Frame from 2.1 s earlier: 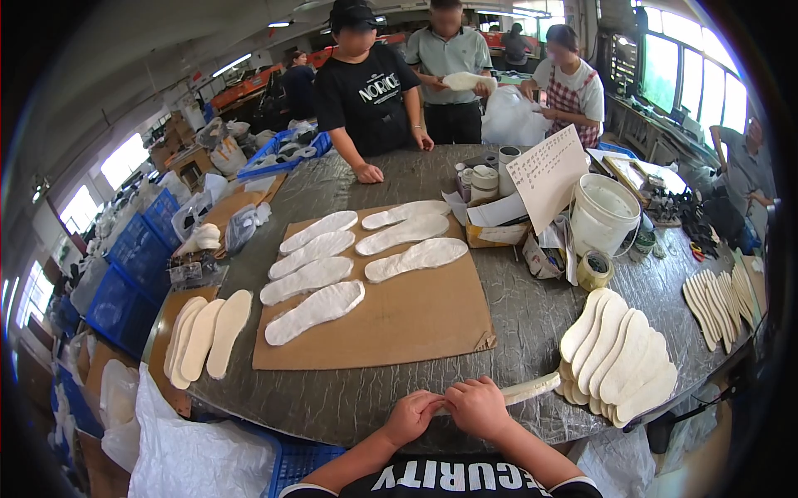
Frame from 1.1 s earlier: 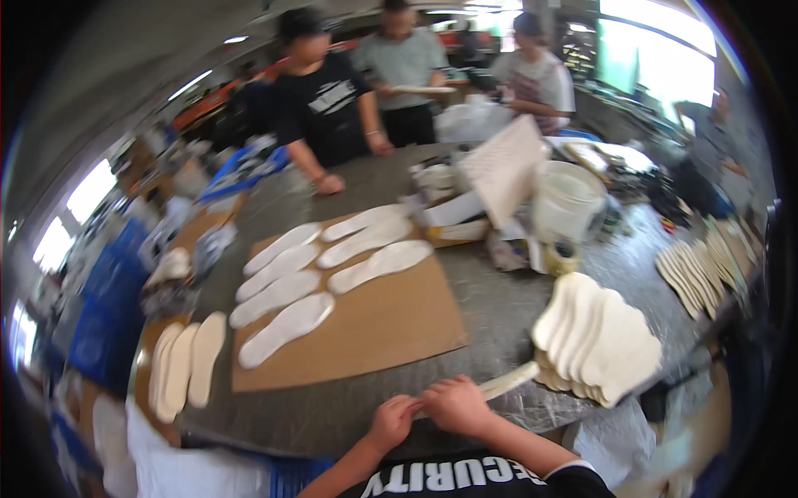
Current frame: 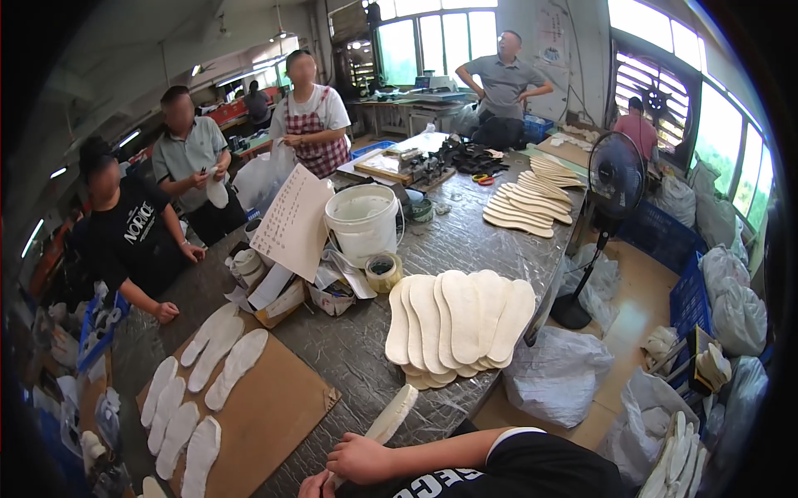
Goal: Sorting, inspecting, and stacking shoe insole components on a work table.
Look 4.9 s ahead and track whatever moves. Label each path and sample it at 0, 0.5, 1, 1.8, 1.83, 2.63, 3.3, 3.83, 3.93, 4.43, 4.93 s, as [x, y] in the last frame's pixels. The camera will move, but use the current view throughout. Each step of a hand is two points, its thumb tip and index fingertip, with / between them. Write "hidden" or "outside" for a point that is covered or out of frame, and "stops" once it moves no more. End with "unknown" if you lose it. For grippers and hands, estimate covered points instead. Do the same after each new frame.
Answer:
cream fleece-lined insole: [378, 432] [385, 437] [378, 441] [375, 439] [374, 438] [352, 438] [371, 467] [360, 455] [353, 450] [344, 432] [327, 439]
left hand: [325, 482]/[325, 475] [331, 487]/[331, 481] [320, 480]/[312, 470] [325, 467]/[331, 469] [325, 465]/[330, 470] [322, 435]/[315, 433] [324, 454]/[318, 442] [328, 470]/[330, 477] [345, 472]/[354, 484] [357, 462]/[348, 474] [339, 466]/[343, 478]
right hand: [345, 476]/[339, 473] [344, 483]/[342, 478] [348, 482]/[349, 477] [351, 468]/[324, 436] [351, 467]/[324, 435] [335, 447]/[322, 406] [328, 443]/[317, 453] [340, 440]/[333, 438] [339, 429]/[333, 425] [338, 413]/[333, 405] [352, 443]/[348, 441]

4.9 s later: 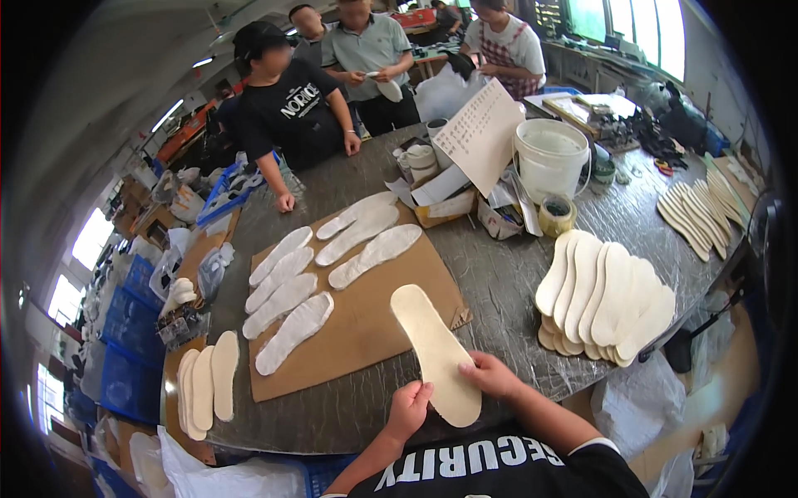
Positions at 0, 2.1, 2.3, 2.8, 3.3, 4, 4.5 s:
cream fleece-lined insole: [435, 355] [443, 355] [442, 356] [442, 356] [452, 325] [445, 336] [429, 376]
left hand: [431, 386]/[427, 398] [436, 384]/[431, 397] [437, 384]/[430, 397] [437, 385]/[430, 401] [455, 374]/[443, 387] [441, 365]/[453, 346] [418, 381]/[427, 371]

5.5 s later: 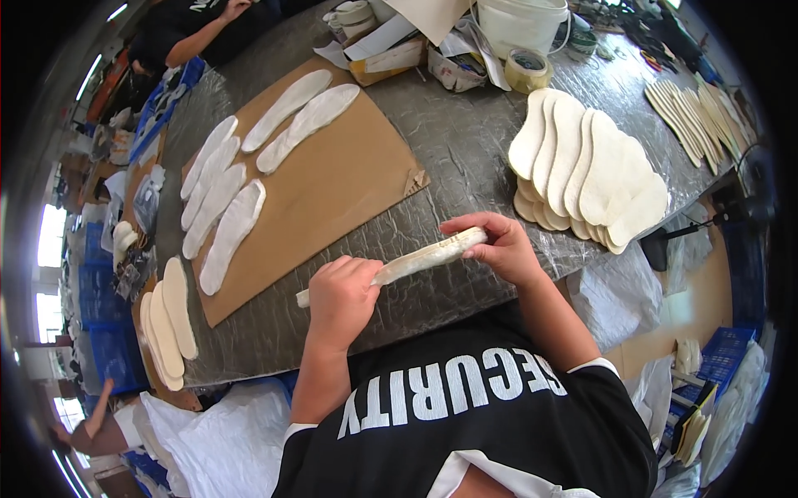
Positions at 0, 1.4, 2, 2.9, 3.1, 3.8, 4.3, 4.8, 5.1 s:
cream fleece-lined insole: [394, 268] [402, 252] [415, 255] [407, 248] [409, 250] [404, 256] [413, 252] [439, 233] [430, 230]
left hand: [380, 284]/[377, 269] [362, 268]/[370, 272] [386, 263]/[382, 256] [370, 281]/[364, 278] [373, 282]/[368, 277] [355, 307]/[342, 278] [372, 301]/[351, 286] [431, 308]/[372, 285] [432, 271]/[385, 269]
right hand: [463, 256]/[455, 233] [486, 190]/[438, 169] [453, 183]/[443, 180] [447, 249]/[444, 224] [445, 257]/[447, 243] [476, 240]/[480, 233] [494, 226]/[497, 219] [486, 204]/[486, 202] [449, 255]/[456, 193]

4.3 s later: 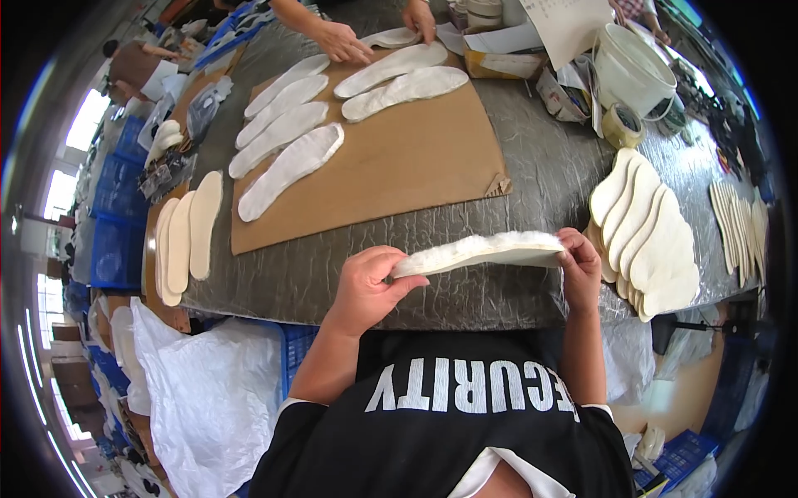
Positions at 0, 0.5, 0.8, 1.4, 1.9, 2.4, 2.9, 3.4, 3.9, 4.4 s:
cream fleece-lined insole: [478, 251] [510, 244] [511, 239] [503, 275] [425, 267] [393, 274] [385, 275] [398, 294] [188, 176] [161, 236]
left hand: [424, 285]/[409, 263] [495, 313]/[449, 272] [511, 279]/[465, 260] [485, 286]/[503, 281] [402, 262]/[396, 248] [317, 263]/[320, 264] [311, 258]/[315, 258] [338, 299]/[341, 290] [177, 266]/[168, 259] [162, 284]/[154, 272]
right hand: [554, 256]/[559, 251] [550, 233]/[551, 231] [510, 267]/[538, 213] [495, 334]/[473, 234] [450, 322]/[420, 251] [442, 267]/[443, 255] [454, 273]/[451, 263] [460, 265]/[456, 256] [486, 240]/[483, 235] [496, 241]/[494, 236]

